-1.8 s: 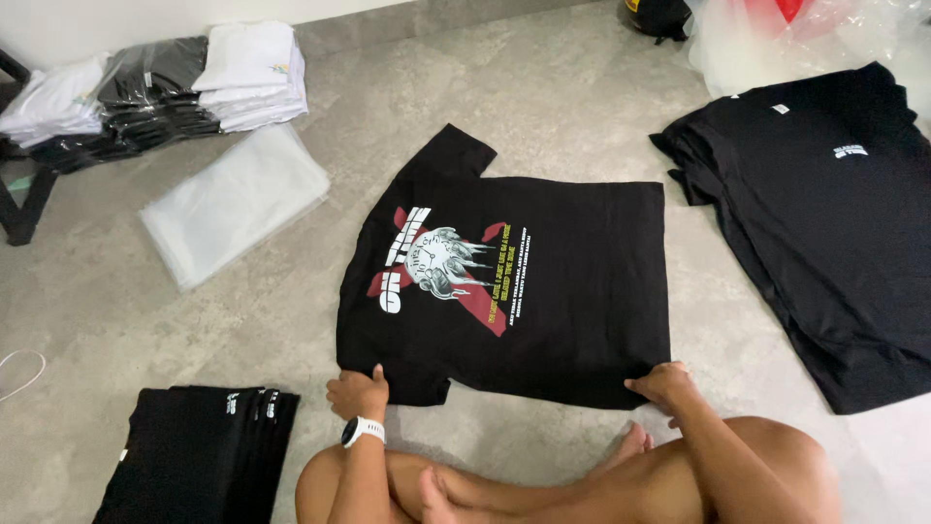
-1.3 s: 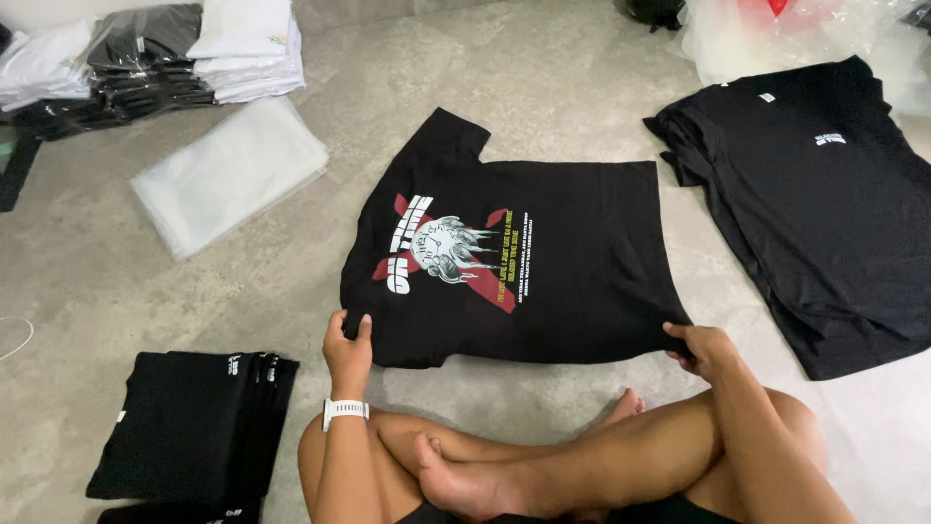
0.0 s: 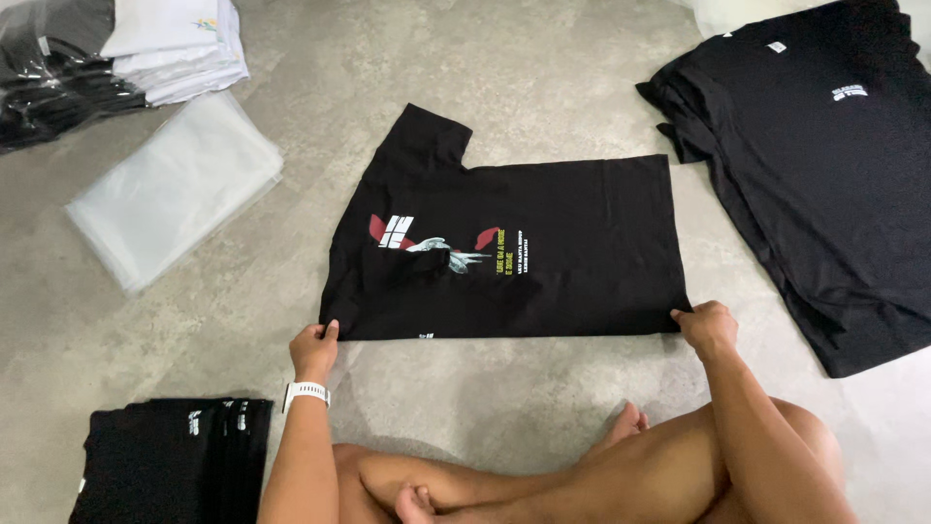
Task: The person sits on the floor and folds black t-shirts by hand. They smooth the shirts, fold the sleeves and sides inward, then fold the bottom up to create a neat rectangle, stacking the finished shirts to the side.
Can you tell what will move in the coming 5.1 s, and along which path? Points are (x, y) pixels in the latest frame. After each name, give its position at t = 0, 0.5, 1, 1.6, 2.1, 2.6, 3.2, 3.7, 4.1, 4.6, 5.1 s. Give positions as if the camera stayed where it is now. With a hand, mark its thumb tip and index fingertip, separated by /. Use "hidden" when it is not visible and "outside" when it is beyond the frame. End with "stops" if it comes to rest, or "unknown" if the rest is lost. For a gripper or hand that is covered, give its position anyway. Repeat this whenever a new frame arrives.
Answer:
black t-shirt with graphic print: (505, 253) (512, 283) (508, 305) (495, 309) (490, 313) (501, 308) (501, 309) (509, 304) stops
left hand: (336, 324)/(327, 331) (340, 368)/(331, 388) (346, 365)/(339, 366) (349, 352)/(344, 359) (371, 333)/(368, 349) (362, 339)/(351, 330) (371, 342)/(362, 344) (368, 338)/(350, 326) (365, 330)/(357, 329) (324, 326)/(315, 317) (335, 390)/(334, 393)
right hand: (672, 314)/(688, 319) (690, 337)/(710, 345) (543, 328)/(549, 325) (438, 341)/(448, 343) (423, 363)/(429, 359) (431, 377)/(441, 368) (430, 366)/(435, 349) (635, 328)/(626, 310) (699, 327)/(697, 321) (690, 315)/(709, 311) (696, 341)/(712, 350)

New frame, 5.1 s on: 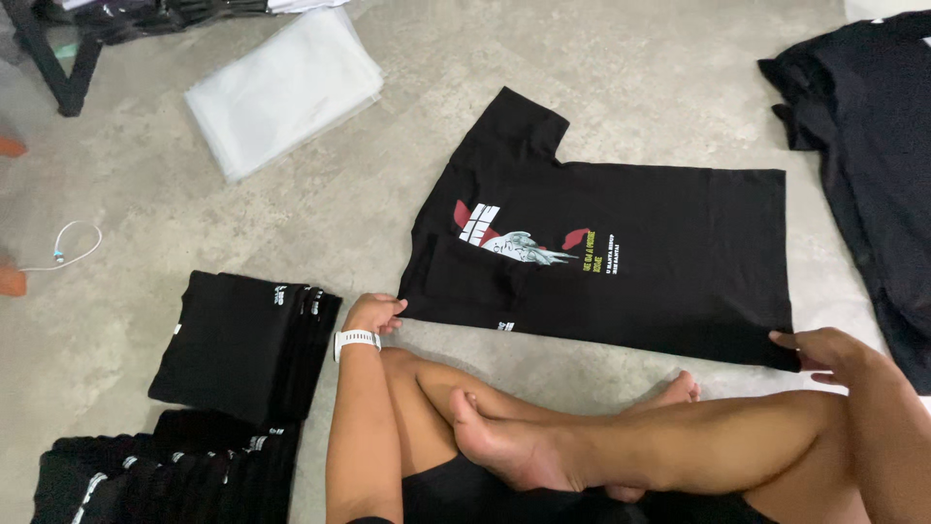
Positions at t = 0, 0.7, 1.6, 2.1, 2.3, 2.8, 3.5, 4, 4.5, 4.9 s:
black t-shirt with graphic print: (594, 255) (590, 256) (595, 250) (593, 250) (592, 264) (602, 279) (593, 299) (591, 293) (600, 300) (589, 305)
left hand: (405, 302)/(402, 305) (399, 298)/(396, 304) (402, 302)/(395, 310) (407, 303)/(396, 319) (406, 323)/(388, 327) (467, 165)/(443, 150) (460, 250)/(440, 256) (462, 281)/(449, 287) (446, 269)/(444, 264) (444, 260)/(442, 263)
right hand: (773, 332)/(788, 344) (773, 360)/(801, 377) (786, 309)/(810, 318) (766, 322)/(818, 322) (772, 331)/(814, 318) (754, 207)/(750, 178) (778, 266)/(785, 257) (736, 297)/(748, 291) (523, 260)/(536, 256) (522, 260)/(538, 273)

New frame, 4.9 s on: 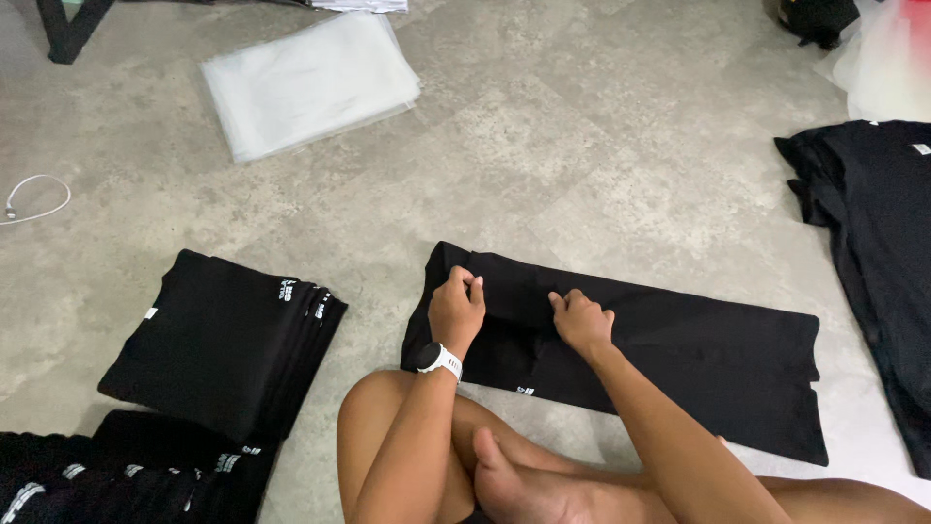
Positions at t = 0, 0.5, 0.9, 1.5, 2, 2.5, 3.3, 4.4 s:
left hand: (476, 281)/(472, 284) (457, 305)/(444, 295) (451, 250)/(436, 260) (398, 235)/(388, 245) (411, 283)/(404, 301) (461, 295)/(442, 307) (449, 303)/(438, 306) (439, 307)/(439, 309)
right hand: (551, 294)/(563, 309) (551, 311)/(561, 291) (516, 315)/(516, 280) (537, 309)/(536, 271) (851, 387)/(838, 392) (789, 358)/(805, 382) (809, 371)/(812, 367) (803, 378)/(820, 368)

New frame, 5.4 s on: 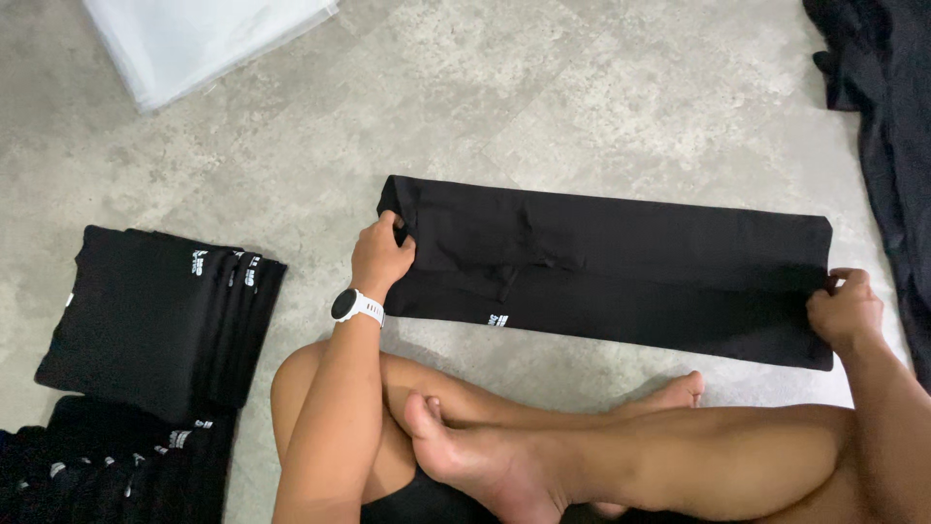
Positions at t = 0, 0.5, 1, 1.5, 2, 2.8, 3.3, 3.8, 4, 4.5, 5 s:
black t-shirt with graphic print: (604, 268) (606, 272) (607, 276) (596, 277) (596, 277) (596, 277) (596, 277) (585, 276) (571, 282) (502, 278) (501, 274)
left hand: (408, 238)/(401, 232) (428, 233)/(409, 243) (417, 241)/(402, 233) (470, 264)/(445, 219) (465, 254)/(436, 214) (475, 243)/(446, 196) (486, 245)/(456, 191) (510, 342)/(508, 271) (503, 347)/(502, 277) (497, 337)/(496, 278) (497, 324)/(495, 273)
right hand: (827, 294)/(836, 275) (837, 275)/(835, 253) (851, 306)/(836, 285) (744, 290)/(780, 259) (743, 280)/(772, 241) (716, 265)/(735, 225) (844, 265)/(871, 258) (791, 286)/(809, 292) (780, 266)/(789, 262) (530, 287)/(566, 242) (562, 288)/(591, 262)

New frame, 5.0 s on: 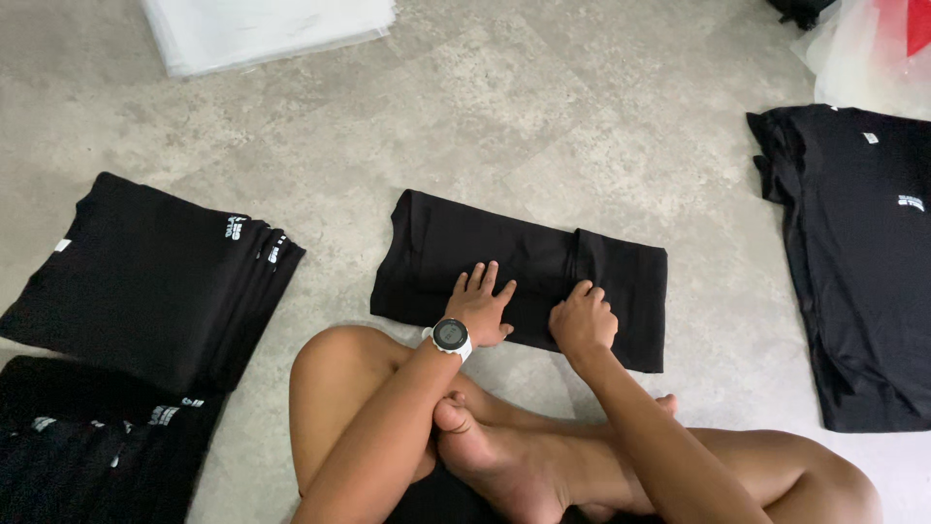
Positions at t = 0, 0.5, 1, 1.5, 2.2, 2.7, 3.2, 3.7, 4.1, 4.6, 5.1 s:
black t-shirt with graphic print: (524, 282) (518, 281) (521, 278) (520, 283) (529, 284) (533, 282) (528, 288) (507, 293) stops
left hand: (513, 328)/(512, 284) (511, 333)/(511, 285) (548, 256)/(542, 238) (575, 228)/(564, 228) (572, 228)/(564, 224) (580, 227)/(572, 226) (590, 242)/(589, 222) (660, 243)/(639, 239) (654, 247)/(635, 246) (640, 241)/(629, 242) (663, 244)/(640, 252)
right hand: (563, 308)/(589, 288) (562, 305)/(575, 279) (582, 321)/(597, 298) (636, 319)/(641, 312) (646, 243)/(637, 241) (648, 240)/(644, 242) (685, 236)/(685, 218) (625, 352)/(636, 360) (625, 362)/(639, 360) (633, 364)/(624, 368) (637, 392)/(622, 386)

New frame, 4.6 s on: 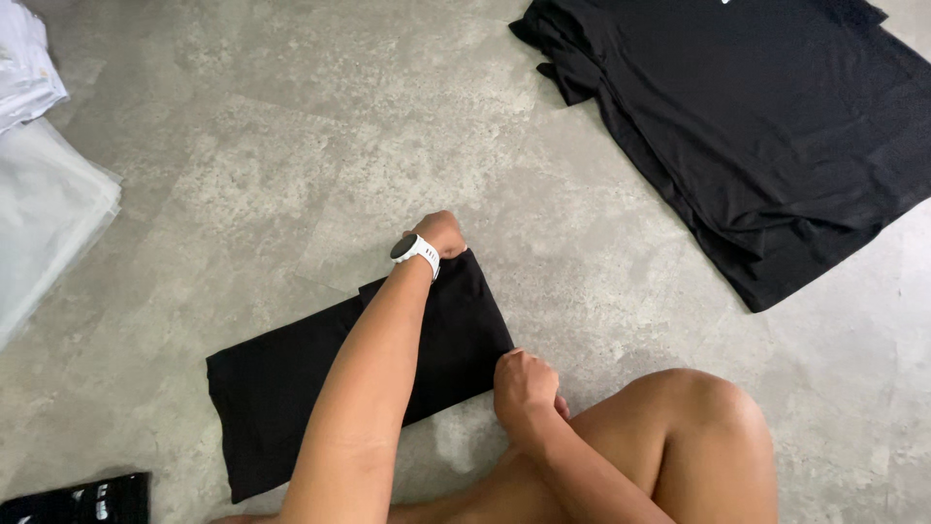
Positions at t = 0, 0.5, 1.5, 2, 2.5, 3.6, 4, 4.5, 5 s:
black t-shirt with graphic print: (364, 373) (363, 373) (368, 364) (368, 368) (368, 368) (368, 368) (372, 359) (467, 361) (435, 376)
left hand: (453, 248)/(446, 253) (474, 237)/(458, 258) (489, 241)/(475, 246) (449, 276)/(428, 249) (431, 364)/(394, 335) (396, 349)/(375, 342) (401, 365)/(354, 350) (418, 363)/(424, 354) (381, 387)/(392, 384)
right hand: (517, 372)/(517, 376) (534, 399)/(520, 399) (524, 385)/(513, 390) (492, 347)/(501, 305) (426, 339)/(419, 294) (407, 319)/(390, 283) (471, 322)/(511, 299) (545, 293)/(562, 269) (387, 415)/(382, 392)

